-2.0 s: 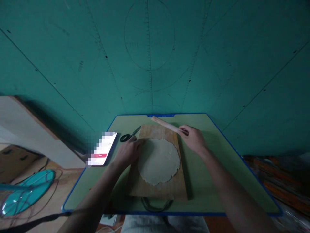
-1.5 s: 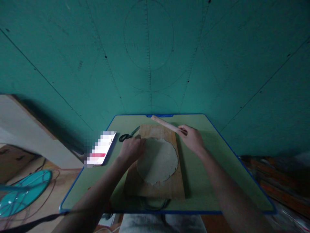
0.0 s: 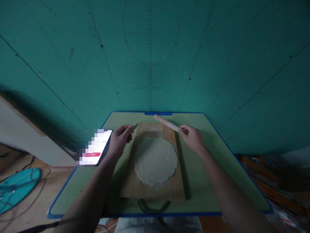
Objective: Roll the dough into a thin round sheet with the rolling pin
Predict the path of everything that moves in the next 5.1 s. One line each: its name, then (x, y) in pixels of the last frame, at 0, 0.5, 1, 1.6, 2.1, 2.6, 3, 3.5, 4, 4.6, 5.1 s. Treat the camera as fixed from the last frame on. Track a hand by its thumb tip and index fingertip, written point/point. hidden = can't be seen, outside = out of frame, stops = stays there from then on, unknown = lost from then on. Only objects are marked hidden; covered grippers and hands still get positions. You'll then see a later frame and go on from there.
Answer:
wooden rolling pin: (171, 125) (170, 126) (170, 126) (167, 126) (167, 126) (167, 126) (168, 126) (168, 126) (168, 126) (163, 128) (175, 126)
left hand: (133, 127)/(132, 131) (134, 128)/(133, 133) (131, 126)/(131, 130) (133, 128)/(131, 132) (129, 125)/(129, 131) (131, 125)/(127, 136) (131, 126)/(133, 134) (131, 128)/(132, 136) (134, 130)/(134, 131) stops
right hand: (179, 131)/(178, 130) (177, 132)/(176, 131) (178, 132)/(176, 131) (175, 132)/(173, 131) (175, 132)/(173, 131) (175, 132)/(173, 131) (175, 132)/(173, 131) (175, 131)/(173, 131) (175, 134)/(174, 132) (172, 134)/(169, 130) (182, 134)/(180, 129)

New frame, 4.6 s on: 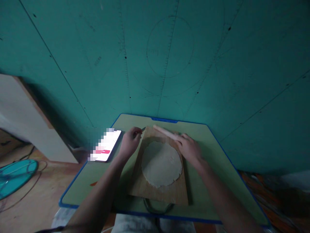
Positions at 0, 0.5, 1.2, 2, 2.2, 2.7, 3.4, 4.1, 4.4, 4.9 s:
wooden rolling pin: (169, 134) (180, 133) (164, 151) (152, 151) (152, 155) (157, 170) (159, 167) (163, 185) (165, 188) (179, 193)
left hand: (139, 134)/(142, 133) (140, 133)/(143, 132) (154, 149)/(156, 143) (136, 158)/(136, 156) (135, 165)/(135, 161) (133, 185)/(142, 178) (136, 187)/(147, 172) (143, 222)/(149, 209) outside/(153, 206) outside/(180, 219)
right hand: (177, 141)/(174, 136) (187, 142)/(185, 137) (177, 158)/(171, 151) (195, 162)/(189, 162) (193, 163)/(186, 158) (197, 167)/(189, 163) (185, 157)/(180, 155) (161, 146)/(157, 144) (162, 151)/(157, 146) (179, 164)/(172, 150)

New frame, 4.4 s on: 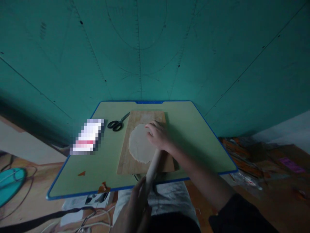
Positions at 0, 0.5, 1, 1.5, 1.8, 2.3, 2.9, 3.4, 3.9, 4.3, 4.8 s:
wooden rolling pin: (155, 162) (168, 164) (160, 158) (164, 155) (166, 155) (175, 155) (161, 144) (155, 140) (158, 142) (147, 143) (140, 140)
left hand: (142, 203)/(144, 179) (168, 218)/(170, 183) (166, 198)/(165, 179) (173, 196)/(168, 182) (171, 196)/(170, 167) (175, 197)/(181, 171) (161, 171)/(163, 148) (152, 167)/(152, 147) (152, 174)/(157, 152) (136, 166)/(136, 155) (134, 165)/(136, 148)
right hand: (149, 132)/(144, 129) (166, 141)/(159, 129) (146, 125)/(143, 122) (153, 120)/(151, 122) (153, 125)/(151, 123) (168, 126)/(162, 119) (154, 121)/(153, 117) (146, 118)/(145, 116) (154, 122)/(149, 117) (143, 116)/(141, 115) (135, 118)/(130, 116)

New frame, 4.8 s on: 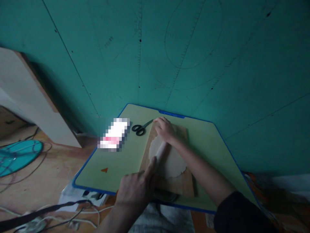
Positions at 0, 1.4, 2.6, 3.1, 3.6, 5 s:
wooden rolling pin: (159, 151) (160, 158) (163, 155) stops
left hand: (150, 176)/(154, 158) (153, 174)/(156, 164) (153, 174)/(153, 164) stops
right hand: (158, 127)/(153, 123) (166, 141)/(158, 136) (176, 138)/(175, 135) (179, 134)/(179, 134) (188, 132)/(186, 133) (190, 132)/(188, 131)

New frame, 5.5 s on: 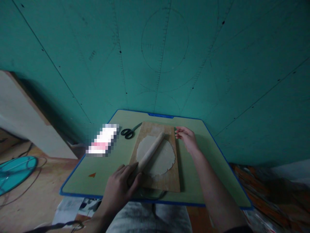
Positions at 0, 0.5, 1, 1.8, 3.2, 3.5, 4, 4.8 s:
right hand: (178, 131)/(176, 128) (176, 141)/(178, 139) (175, 141)/(178, 139) (174, 141)/(177, 139) (173, 142)/(176, 140) (173, 142)/(176, 140) (172, 142)/(175, 139) (171, 143)/(173, 139)

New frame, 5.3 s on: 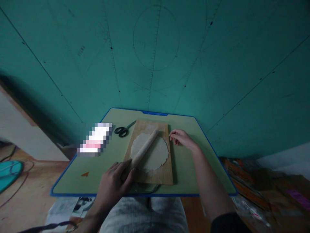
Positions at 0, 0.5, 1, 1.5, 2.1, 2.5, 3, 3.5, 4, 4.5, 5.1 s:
wooden rolling pin: (144, 150) (144, 150) (144, 149) (143, 149) (144, 149) (144, 149) (144, 149) (143, 149) (144, 149) (142, 159) (149, 145)
left hand: (134, 170)/(133, 162) (134, 170)/(133, 163) (134, 169)/(133, 162) (134, 169)/(132, 162) (134, 169)/(132, 162) (133, 169)/(132, 163) (134, 170)/(132, 163) (133, 169)/(133, 162) (131, 169)/(131, 162) (116, 171)/(120, 161) (143, 140)/(139, 130)
right hand: (170, 136)/(170, 136) (167, 135)/(169, 138) (167, 137)/(167, 138) (168, 138)/(167, 138) (172, 135)/(171, 136) (174, 135)/(173, 135) (173, 133)/(171, 132) (175, 129)/(175, 130) (173, 130)/(174, 133) (168, 140)/(169, 146) (163, 136)/(160, 134)

